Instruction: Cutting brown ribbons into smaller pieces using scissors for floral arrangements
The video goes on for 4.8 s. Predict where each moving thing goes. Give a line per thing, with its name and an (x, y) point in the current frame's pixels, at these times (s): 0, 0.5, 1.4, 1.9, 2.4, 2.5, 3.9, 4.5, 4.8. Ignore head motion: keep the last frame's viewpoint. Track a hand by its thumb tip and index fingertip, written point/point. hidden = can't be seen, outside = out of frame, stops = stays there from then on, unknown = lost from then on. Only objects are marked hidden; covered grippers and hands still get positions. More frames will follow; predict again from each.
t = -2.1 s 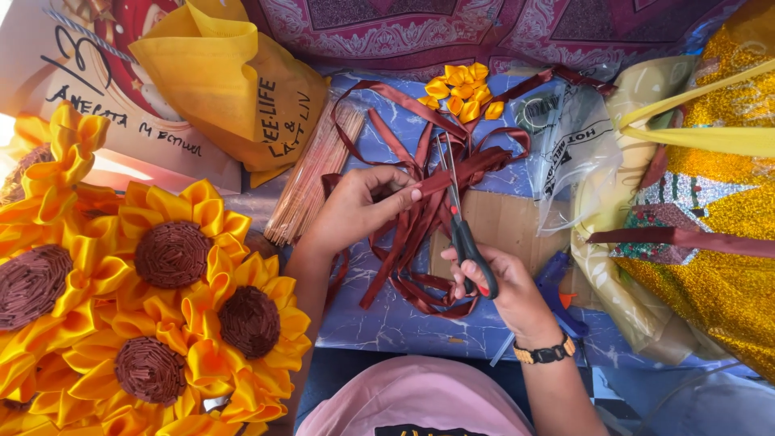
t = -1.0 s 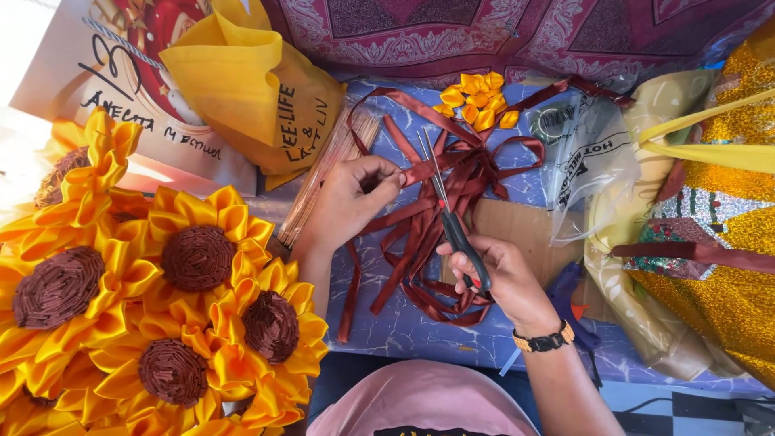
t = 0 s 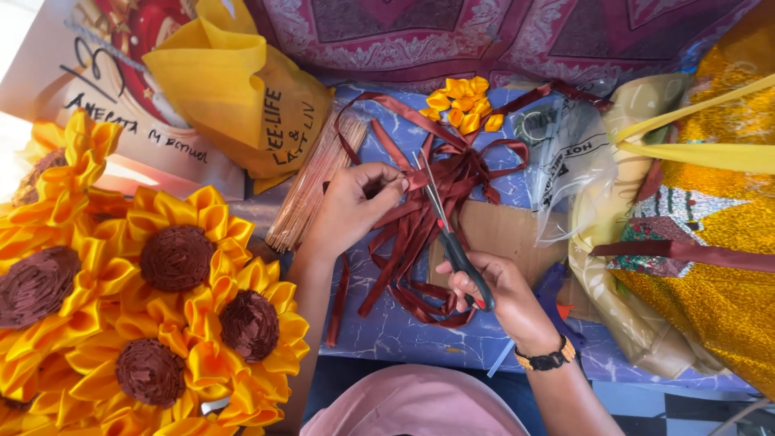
black-handled scissors: (447, 231) (448, 236) (450, 234) (450, 238) (457, 237) (462, 232) (482, 225) (475, 229) (471, 230)
long brown satin ribbon: (418, 180) (426, 187) (433, 191) (436, 193) (431, 195) (433, 193) (441, 184) stops
left hand: (400, 192)/(406, 191) (413, 190)/(418, 194) (421, 200)/(424, 204) (427, 204)/(430, 206) (416, 206)/(423, 203) (415, 204)/(422, 201) (430, 193)/(433, 201) (428, 198)/(429, 207) (422, 197)/(423, 206)
right hand: (448, 274)/(441, 273) (445, 284)/(444, 277) (450, 281)/(445, 276) (445, 285)/(443, 278) (453, 289)/(455, 278) (457, 287)/(460, 274) (478, 272)/(474, 267) (482, 272)/(469, 272) (471, 280)/(467, 274)

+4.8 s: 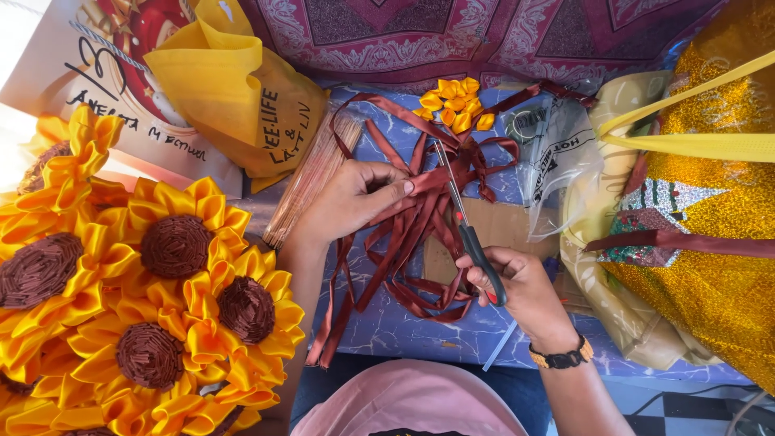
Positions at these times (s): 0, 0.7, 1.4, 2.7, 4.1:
black-handled scissors: (463, 223) (458, 224) (456, 227) (446, 235) (472, 218)
left hand: (414, 190)/(416, 199) (417, 193)/(420, 200) (416, 194)/(416, 208) (418, 197)/(421, 206) (376, 203)/(393, 178)
right hand: (463, 272)/(459, 266) (458, 272)/(457, 268) (452, 278)/(452, 270) (444, 285)/(446, 277) (467, 263)/(466, 261)

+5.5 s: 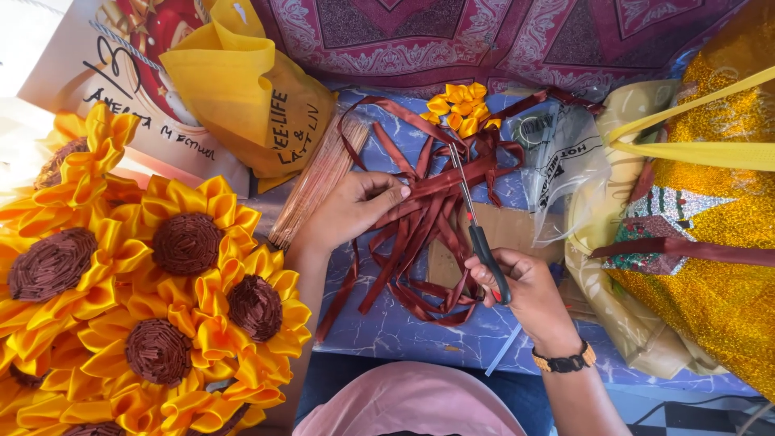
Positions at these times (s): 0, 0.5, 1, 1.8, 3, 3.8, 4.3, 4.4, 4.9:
black-handled scissors: (473, 223) (469, 229) (465, 226) (462, 229) (456, 233) (452, 235) (459, 229) (461, 230) (450, 231)
left hand: (408, 190)/(410, 203) (415, 189)/(414, 192) (411, 189)/(414, 193) (415, 193)/(418, 196) (423, 193)/(426, 198) (424, 191)/(427, 196) (406, 194)/(408, 202) stops
right hand: (469, 266)/(468, 263) (471, 270)/(462, 270) (460, 273)/(460, 268) (457, 277)/(457, 272) (449, 281)/(450, 276) (448, 284)/(450, 279) (452, 274)/(453, 272) (455, 275)/(454, 273) (447, 277)/(448, 274)

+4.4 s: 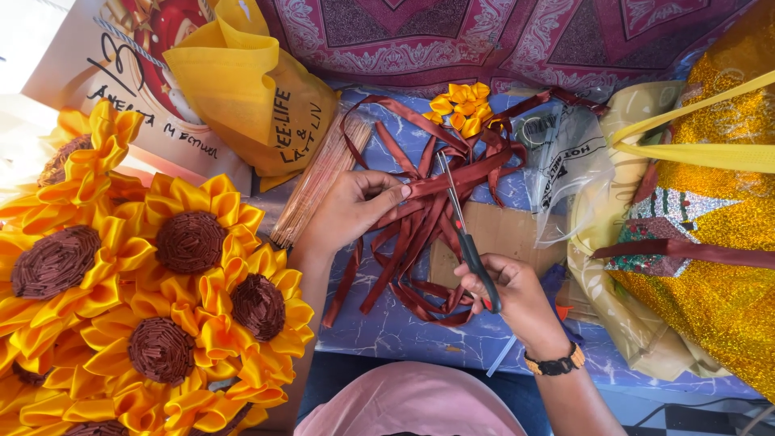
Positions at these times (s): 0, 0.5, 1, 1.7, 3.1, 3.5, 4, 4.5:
black-handled scissors: (464, 231) (453, 232) (450, 235) (447, 238) (459, 230) (459, 230) (456, 232) (451, 234)
left hand: (410, 195)/(413, 202) (413, 197)/(413, 203) (415, 198)/(421, 203) (415, 196)/(421, 201) (392, 202)/(396, 207) (396, 203)/(400, 206) (401, 203)/(406, 205) (408, 200)/(410, 205)
right hand: (458, 276)/(456, 274) (449, 278)/(450, 275) (447, 280)/(447, 280) (442, 285)/(446, 283) (455, 271)/(453, 274) (454, 277)/(455, 274) (451, 279)/(452, 276) (445, 282)/(448, 280)

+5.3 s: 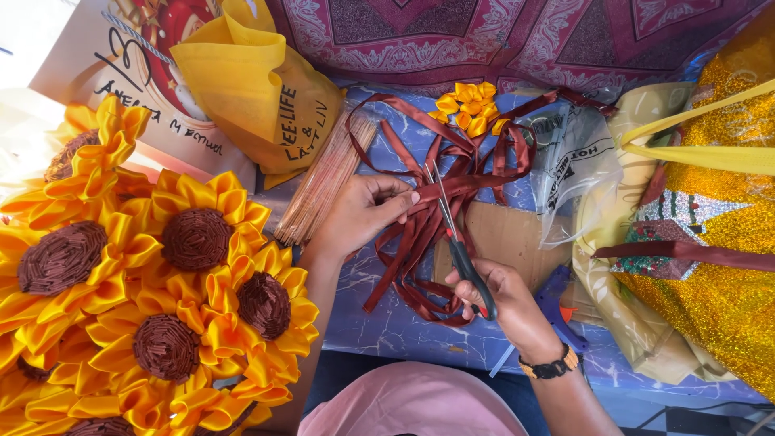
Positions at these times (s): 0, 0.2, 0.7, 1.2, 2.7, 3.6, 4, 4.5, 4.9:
left hand: (417, 201)/(421, 204) (419, 204)/(423, 208) (421, 203)/(428, 205) (413, 201)/(418, 205) (413, 201)/(416, 204) (422, 202)/(426, 206) (421, 201)/(426, 206) (416, 204)/(419, 208) (395, 203)/(399, 207)

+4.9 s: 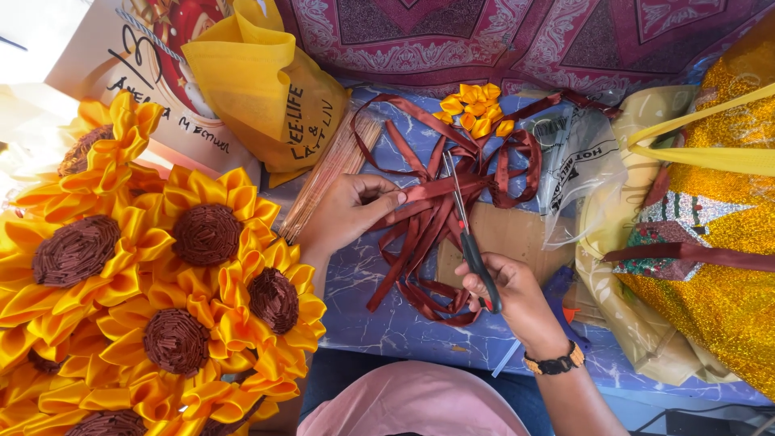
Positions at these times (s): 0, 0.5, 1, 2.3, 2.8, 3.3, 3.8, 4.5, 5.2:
black-handled scissors: (465, 231) (462, 233) (459, 233) (451, 238) (449, 240) (462, 236) (457, 235) stops
left hand: (400, 201)/(404, 205) (408, 201)/(411, 203) (410, 201)/(415, 203) (418, 203)/(422, 206) (419, 203)/(422, 207) (408, 203)/(411, 209) (408, 202)/(413, 206) (419, 205)/(422, 206) (417, 201)/(421, 203)
right hand: (459, 275)/(458, 273) (455, 279)/(457, 276) (453, 280)/(456, 279) (447, 287)/(451, 285) (443, 288)/(448, 286) (459, 279)/(456, 278) (450, 282)/(455, 280) (445, 283)/(447, 278) (448, 284)/(453, 282)

